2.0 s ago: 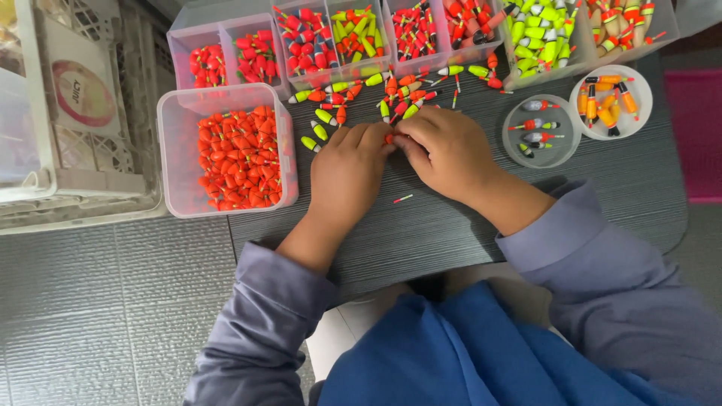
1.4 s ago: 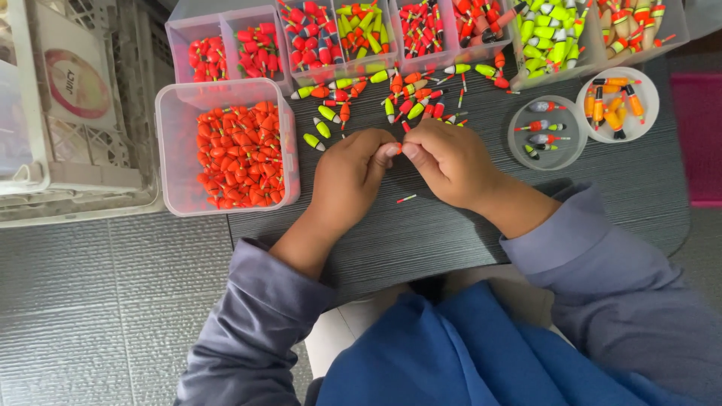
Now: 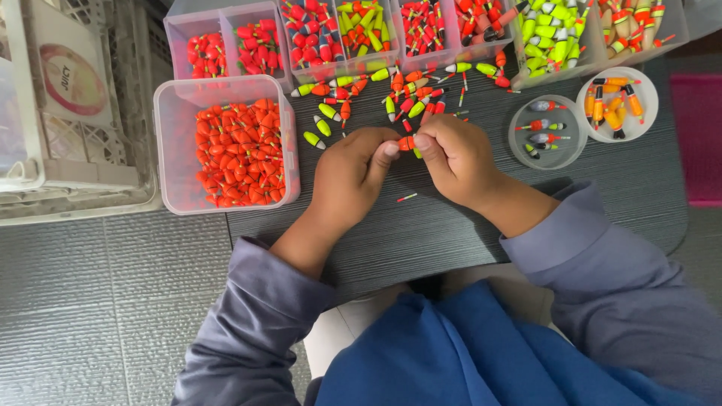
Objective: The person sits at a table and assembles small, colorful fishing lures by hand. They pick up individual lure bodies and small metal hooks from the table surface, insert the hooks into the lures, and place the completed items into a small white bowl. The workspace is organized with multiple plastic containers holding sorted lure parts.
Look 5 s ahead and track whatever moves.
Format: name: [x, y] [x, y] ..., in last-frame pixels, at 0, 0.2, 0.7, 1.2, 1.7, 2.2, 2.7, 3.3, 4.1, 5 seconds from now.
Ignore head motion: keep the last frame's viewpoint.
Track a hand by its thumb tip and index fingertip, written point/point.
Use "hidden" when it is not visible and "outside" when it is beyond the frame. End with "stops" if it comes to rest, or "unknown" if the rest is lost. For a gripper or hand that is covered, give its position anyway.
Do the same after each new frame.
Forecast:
small orange fishing float: [406, 143] [404, 145] [407, 145] [407, 149] [407, 150] [405, 152] [409, 149] [404, 148] [325, 156] hidden
left hand: [398, 143]/[402, 138] [405, 151]/[402, 140] [406, 153]/[403, 143] [406, 151]/[403, 147] [405, 148]/[405, 149] [400, 147]/[405, 144] [404, 149]/[408, 151] [409, 157]/[405, 142] [331, 158]/[318, 166] [368, 149]/[381, 143]
right hand: [419, 133]/[418, 148] [417, 134]/[419, 151] [418, 134]/[418, 151] [413, 142]/[416, 155] [413, 141]/[416, 156] [412, 143]/[415, 155] [412, 141]/[417, 154] [418, 138]/[420, 153] [417, 117]/[418, 123] [398, 139]/[394, 129]

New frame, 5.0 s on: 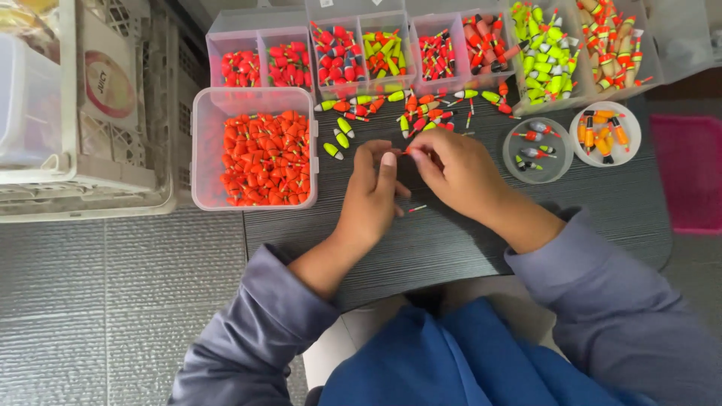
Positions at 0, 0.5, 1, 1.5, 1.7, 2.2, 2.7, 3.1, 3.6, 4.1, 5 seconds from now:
small orange fishing float: [411, 151] [416, 164] [418, 168] [419, 168] [420, 169] [418, 168] [421, 168] [417, 167] stops
left hand: [388, 158]/[398, 154] [413, 167]/[413, 171] [419, 170]/[415, 171] [415, 167]/[418, 173] [421, 170]/[418, 165] [421, 171]/[414, 167] [426, 174]/[418, 165] [423, 172]/[415, 163] [422, 173]/[417, 162] [418, 171]/[412, 163] [415, 174]/[413, 164]
right hand: [413, 151]/[410, 142] [428, 159]/[421, 165] [434, 157]/[428, 170] [434, 158]/[429, 171] [435, 157]/[430, 170] [434, 157]/[428, 172] [435, 158]/[429, 172] [434, 159]/[428, 173] [434, 156]/[430, 171] [432, 158]/[427, 174] [427, 160]/[424, 173]

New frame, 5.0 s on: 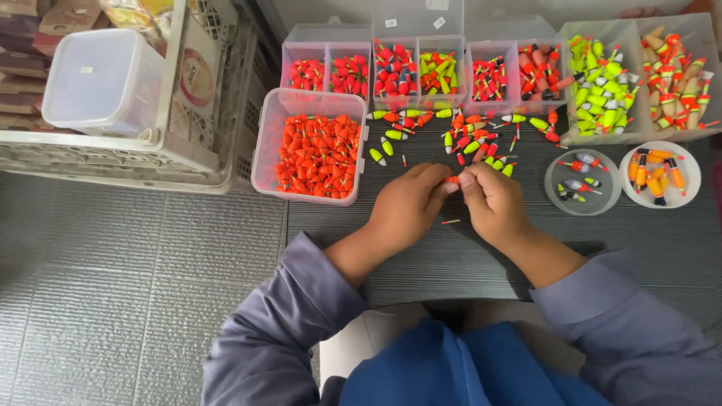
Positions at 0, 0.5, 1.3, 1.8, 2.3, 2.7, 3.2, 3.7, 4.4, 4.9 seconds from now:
small orange fishing float: hidden hidden [432, 141] [454, 180] [457, 186] [455, 179] [454, 181] [453, 183] stops
left hand: [452, 185]/[451, 177] [425, 191]/[424, 179] [436, 188]/[425, 168] [443, 179]/[444, 187] [441, 180]/[445, 195] [439, 182]/[444, 198] [435, 179]/[440, 200] [435, 181]/[441, 202] [447, 184]/[448, 203] [442, 184]/[445, 208]
right hand: [465, 174]/[460, 187] [455, 158]/[444, 176] [437, 150]/[436, 135] [453, 183]/[453, 172] [456, 189]/[458, 179] [458, 188]/[459, 173] [458, 189]/[460, 174] [457, 190]/[458, 177] [461, 186]/[458, 184] [463, 187]/[459, 185]

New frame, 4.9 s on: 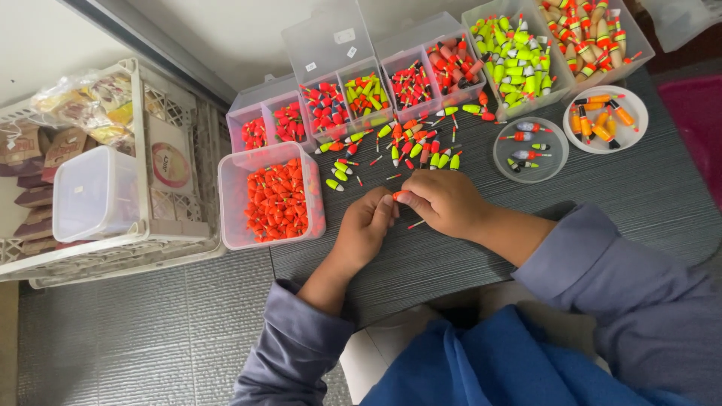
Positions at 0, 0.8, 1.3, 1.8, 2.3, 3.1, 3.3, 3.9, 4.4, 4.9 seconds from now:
left hand: [386, 196]/[398, 216] [382, 194]/[395, 214] [385, 195]/[395, 215] [383, 195]/[396, 216] [383, 194]/[395, 217] [271, 202]/[267, 220] [317, 207]/[314, 220] [389, 200]/[400, 217] [400, 208]/[394, 203] [389, 199]/[401, 202]
right hand: [401, 195]/[401, 193] [400, 196]/[398, 187] [399, 197]/[397, 191] [400, 197]/[397, 190] [400, 195]/[395, 187] [399, 136]/[395, 137] [405, 135]/[396, 138] [403, 207]/[395, 202] [406, 198]/[404, 208] [403, 202]/[404, 211]

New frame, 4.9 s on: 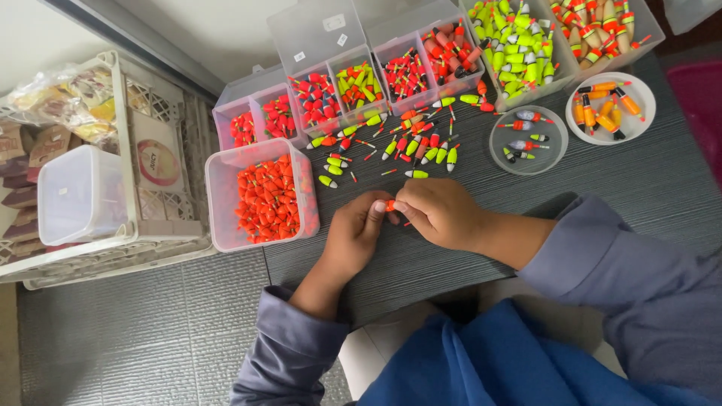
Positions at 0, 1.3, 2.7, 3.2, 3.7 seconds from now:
left hand: [384, 197]/[397, 200] [398, 219]/[393, 211] [394, 212]/[393, 206] stops

